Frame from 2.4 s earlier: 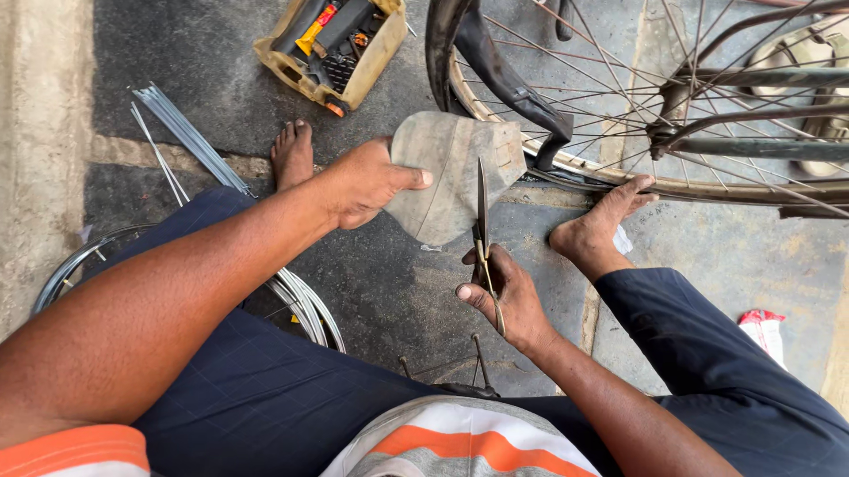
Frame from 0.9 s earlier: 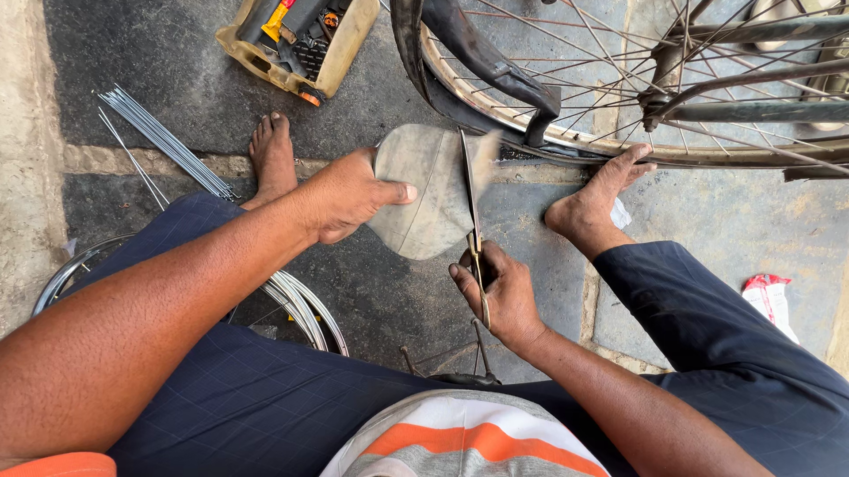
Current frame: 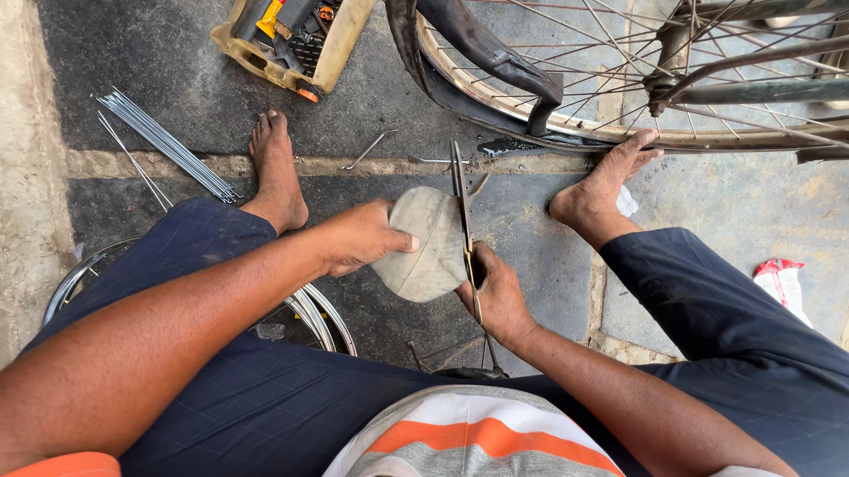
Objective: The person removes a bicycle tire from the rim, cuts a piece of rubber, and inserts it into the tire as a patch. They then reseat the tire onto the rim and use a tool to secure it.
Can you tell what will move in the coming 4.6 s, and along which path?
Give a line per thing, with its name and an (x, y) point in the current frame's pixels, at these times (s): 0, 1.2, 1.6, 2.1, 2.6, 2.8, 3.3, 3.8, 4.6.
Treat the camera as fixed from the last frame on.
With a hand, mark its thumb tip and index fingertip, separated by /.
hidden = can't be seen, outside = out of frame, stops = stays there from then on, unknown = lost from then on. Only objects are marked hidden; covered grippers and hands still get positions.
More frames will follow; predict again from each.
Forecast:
brass-handled scissors: (467, 241) hidden hidden (428, 201) stops
gray rubber patch: (423, 244) (430, 200) (443, 212) (443, 237) (418, 235) (428, 186) (422, 88) (436, 95) (434, 105)
spoked bicycle wheel with tire: (617, 64) (617, 64) (617, 64) (617, 64) (617, 64) (617, 64) (632, 15) (640, 4) (634, 15)
left hand: (411, 243)/(418, 226) (404, 195)/(407, 190) (407, 210)/(421, 187) (425, 215)/(432, 212) (416, 222)/(412, 232) (417, 166)/(405, 174) (441, 19)/outside (444, 30)/outside (442, 49)/(421, 21)
right hand: (446, 273)/(464, 264) (464, 225)/(463, 200) (483, 213)/(475, 197) (505, 235)/(472, 233) (432, 260)/(426, 237) (452, 206)/(451, 195) (436, 111)/(436, 99) (437, 142)/(431, 99) (429, 161)/(438, 108)

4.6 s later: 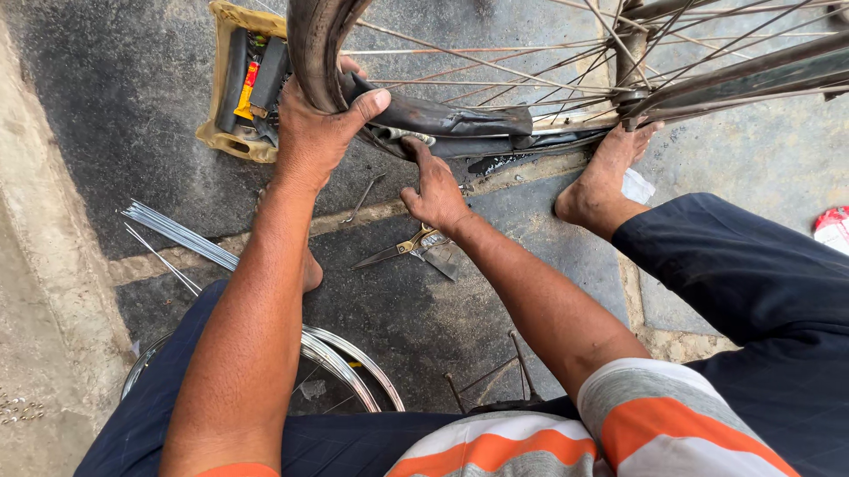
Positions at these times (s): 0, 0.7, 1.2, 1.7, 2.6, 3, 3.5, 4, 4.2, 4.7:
black inner tube: (448, 119) (448, 119) (448, 119) (448, 119) (448, 119) (448, 119) (448, 119) (448, 119) (448, 119) (420, 148)
left hand: (386, 98)/(359, 75) (389, 110)/(356, 93) (382, 103)/(351, 88) (382, 98)/(346, 80) (388, 104)/(342, 78) (380, 120)/(317, 91) (398, 172)/(393, 145) (396, 176)/(397, 140) (393, 179)/(394, 144) (395, 187)/(397, 155)
right hand: (411, 192)/(409, 138) (404, 192)/(396, 142) (398, 190)/(392, 142) (411, 197)/(400, 148) (396, 206)/(400, 141) (400, 207)/(404, 145) (413, 194)/(408, 147) (406, 196)/(404, 145) (452, 172)/(454, 139) (420, 164)/(423, 137)

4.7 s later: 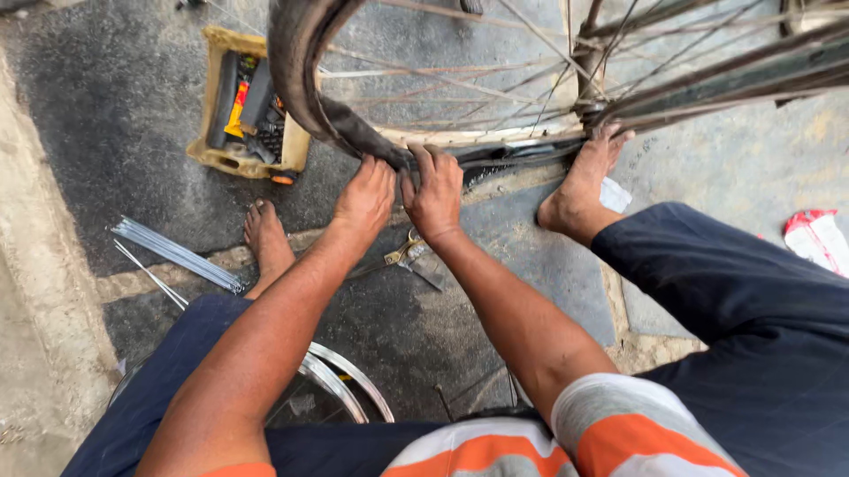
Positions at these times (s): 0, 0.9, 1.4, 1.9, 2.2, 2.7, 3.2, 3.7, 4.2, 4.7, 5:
spoked bicycle wheel with tire: (524, 64) (519, 67) (531, 66) (532, 59) (540, 64) (540, 69) (536, 69) (533, 54) (531, 50) (536, 37) (549, 31)
black inner tube: (398, 155) (457, 159) (462, 171) (464, 167) (472, 174) (473, 183) (466, 178) (467, 159) (458, 162) (469, 151) (443, 143)
left hand: (385, 197)/(386, 167) (368, 161)/(357, 135) (358, 175)/(358, 140) (337, 163)/(362, 124) (350, 159)/(340, 128) (342, 168)/(342, 130) (358, 173)/(357, 141) (376, 171)/(370, 148) (374, 175)/(367, 149) (380, 143)/(373, 117) (357, 131)/(350, 100)
right hand: (408, 175)/(410, 149) (404, 178)/(385, 151) (396, 194)/(376, 152) (392, 191)/(368, 149) (386, 185)/(369, 147) (379, 187)/(359, 147) (375, 183)/(365, 157) (433, 185)/(414, 154) (409, 202)/(399, 154) (413, 197)/(391, 152) (392, 193)/(370, 145)

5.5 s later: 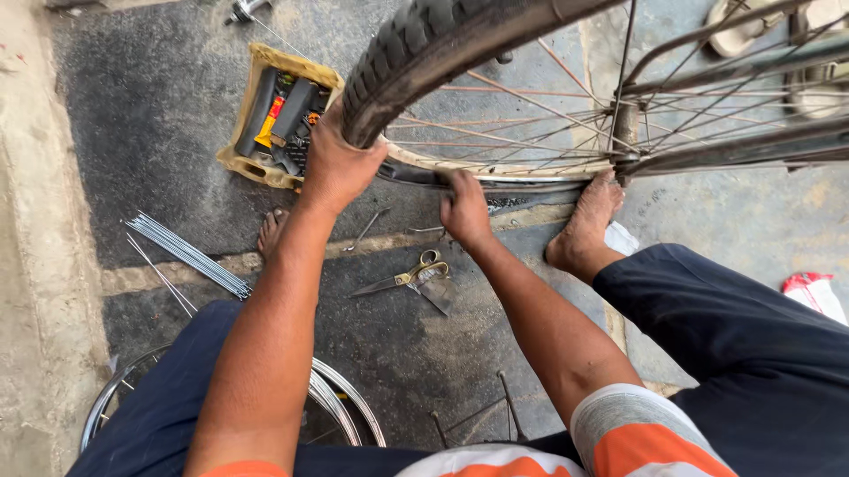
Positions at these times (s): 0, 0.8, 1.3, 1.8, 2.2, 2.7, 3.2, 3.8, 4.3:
spoked bicycle wheel with tire: (570, 86) (572, 89) (584, 81) (631, 55) (553, 82) (553, 80) (551, 80) (571, 79) (567, 94)
left hand: (381, 132)/(371, 93) (381, 139)/(373, 100) (387, 130)/(376, 102) (430, 87)/outside (406, 111)/(419, 39) (405, 95)/(366, 36) (445, 99)/(405, 20) (457, 67)/(464, 22) (409, 99)/(364, 42)
right hand: (444, 195)/(438, 167) (409, 211)/(391, 168) (386, 198)/(381, 161) (435, 106)/(430, 30) (452, 64)/outside (407, 46)/outside (411, 25)/outside outside (417, 26)/outside

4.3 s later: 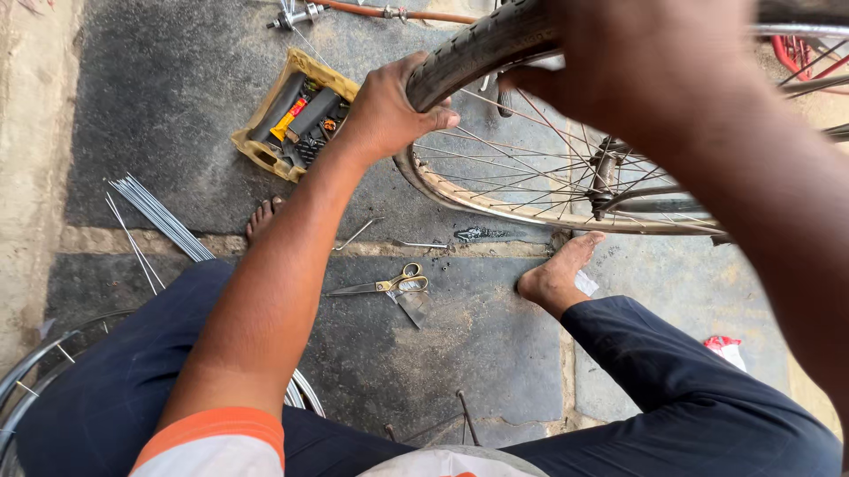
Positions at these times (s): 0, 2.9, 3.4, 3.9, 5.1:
spoked bicycle wheel with tire: (590, 133) (647, 119) (600, 132) (563, 143) (627, 139)
flat steel tire lever: (422, 244) (422, 244) (422, 244) (415, 240) (460, 129)
left hand: (458, 121)/(431, 72) (522, 58)/(513, 25) unknown
right hand: (512, 63)/(563, 21) (608, 66)/(634, 25) (513, 153)/(518, 121) (425, 241)/(424, 234) (463, 145)/(461, 136)

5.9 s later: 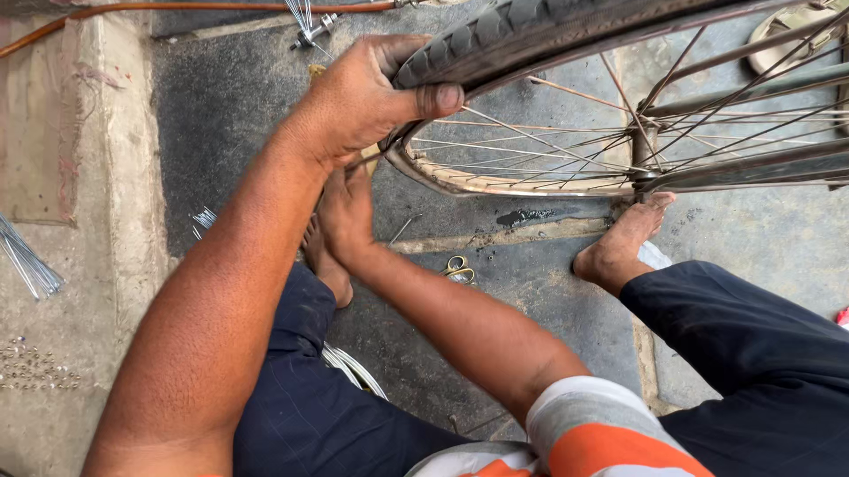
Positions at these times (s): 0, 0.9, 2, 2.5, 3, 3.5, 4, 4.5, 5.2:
spoked bicycle wheel with tire: (617, 99) (609, 112) (606, 114) (612, 94) (637, 82) (661, 101) (609, 124) (599, 117) (600, 117)
flat steel tire lever: (367, 158) (419, 164) hidden hidden hidden (432, 260) (472, 229) (443, 191) (437, 211)
left hand: (459, 115)/(457, 72) (428, 113)/(419, 84) (446, 137)/(444, 96) (479, 124)/(426, 73) (630, 16)/outside outside (400, 157)/(365, 114) (424, 185)/(410, 174) (424, 182)/(417, 167)
right hand: (328, 171)/(314, 172) (440, 179)/(446, 174) (313, 177)/(312, 175) (319, 167)/(318, 167) (357, 183)/(353, 178) (441, 272)/(450, 267) (493, 243)/(488, 236) (466, 200)/(473, 204) (439, 222)/(434, 225)

